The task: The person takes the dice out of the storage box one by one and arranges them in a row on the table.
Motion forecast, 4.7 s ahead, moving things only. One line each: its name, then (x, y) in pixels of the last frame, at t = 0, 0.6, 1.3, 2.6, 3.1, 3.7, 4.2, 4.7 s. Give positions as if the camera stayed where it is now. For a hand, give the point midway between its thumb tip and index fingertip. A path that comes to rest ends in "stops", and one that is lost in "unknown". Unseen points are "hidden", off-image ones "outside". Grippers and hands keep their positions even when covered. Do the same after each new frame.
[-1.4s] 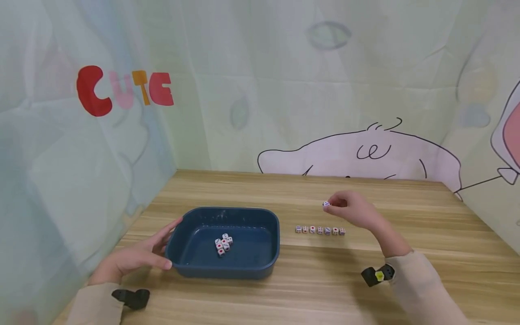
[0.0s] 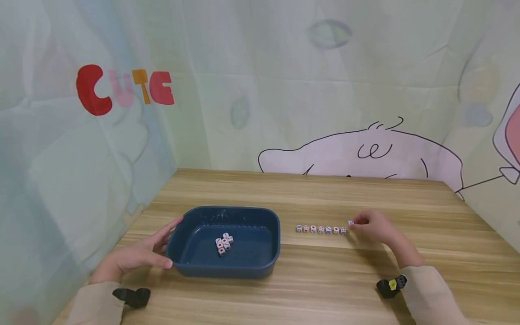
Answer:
right hand: (340, 226) (340, 230) (339, 233) (301, 197) (252, 210) (221, 230) (214, 245) (214, 251)

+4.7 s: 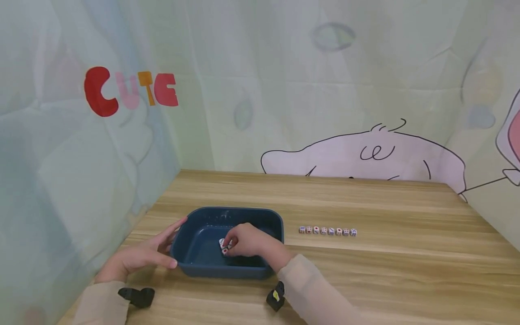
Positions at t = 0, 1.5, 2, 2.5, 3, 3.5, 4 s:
small white die: (225, 251) (224, 255) (226, 247) (259, 223) (303, 214) (339, 211) (360, 222)
right hand: (217, 251) (216, 255) (218, 248) (249, 225) (293, 216) (328, 212) (348, 224)

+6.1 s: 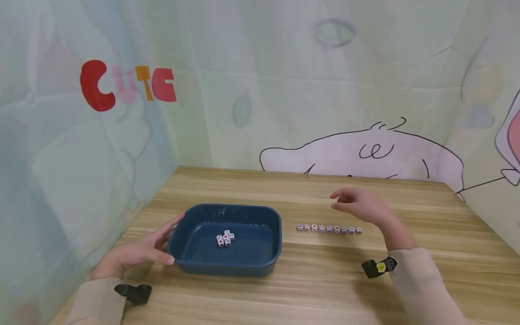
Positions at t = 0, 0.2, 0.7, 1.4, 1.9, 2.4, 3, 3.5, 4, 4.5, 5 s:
small white die: (232, 236) (232, 236) (232, 236) (232, 236) (232, 236) (232, 236) (232, 236) (232, 236) (236, 232) (252, 217) (296, 206)
right hand: (321, 202) (306, 201) (269, 208) (237, 220) (226, 226) (222, 233) (224, 236) (224, 236) (227, 233) (242, 218) (286, 208)

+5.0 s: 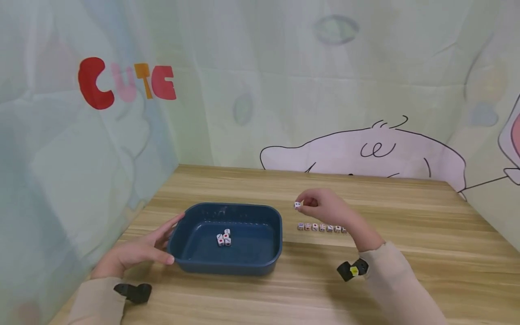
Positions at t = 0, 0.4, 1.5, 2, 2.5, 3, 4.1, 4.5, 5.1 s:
small white die: (297, 205) (322, 206) (371, 222) (368, 228) stops
right hand: (287, 207) (310, 208) (356, 224) (356, 229) (356, 231) (353, 216) (268, 202) (239, 211) (224, 219)

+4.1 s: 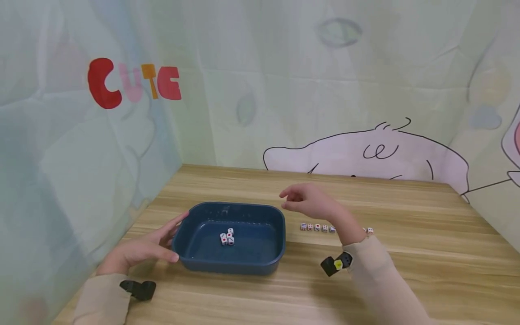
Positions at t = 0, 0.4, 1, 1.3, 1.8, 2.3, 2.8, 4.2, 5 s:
small white die: (231, 240) (231, 240) (231, 240) (231, 240) (231, 240) (231, 240) (232, 239) (233, 236) (264, 216)
right hand: (271, 202) (242, 211) (228, 218) (227, 223) (224, 231) (226, 237) (226, 239) (225, 237) (255, 220)

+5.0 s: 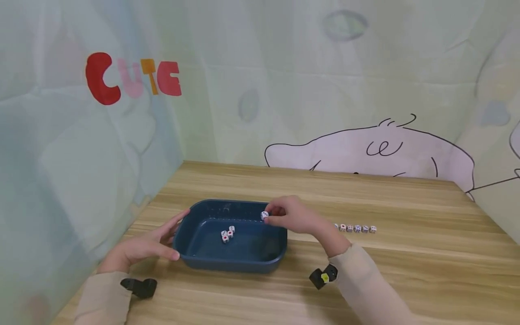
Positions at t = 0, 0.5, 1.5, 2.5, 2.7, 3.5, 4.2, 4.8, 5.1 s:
small white die: (265, 215) (307, 210) (375, 213) (382, 229) stops
right hand: (256, 218) (298, 213) (361, 216) (370, 230) (369, 231) (370, 229) (336, 201) (276, 204) (255, 208)

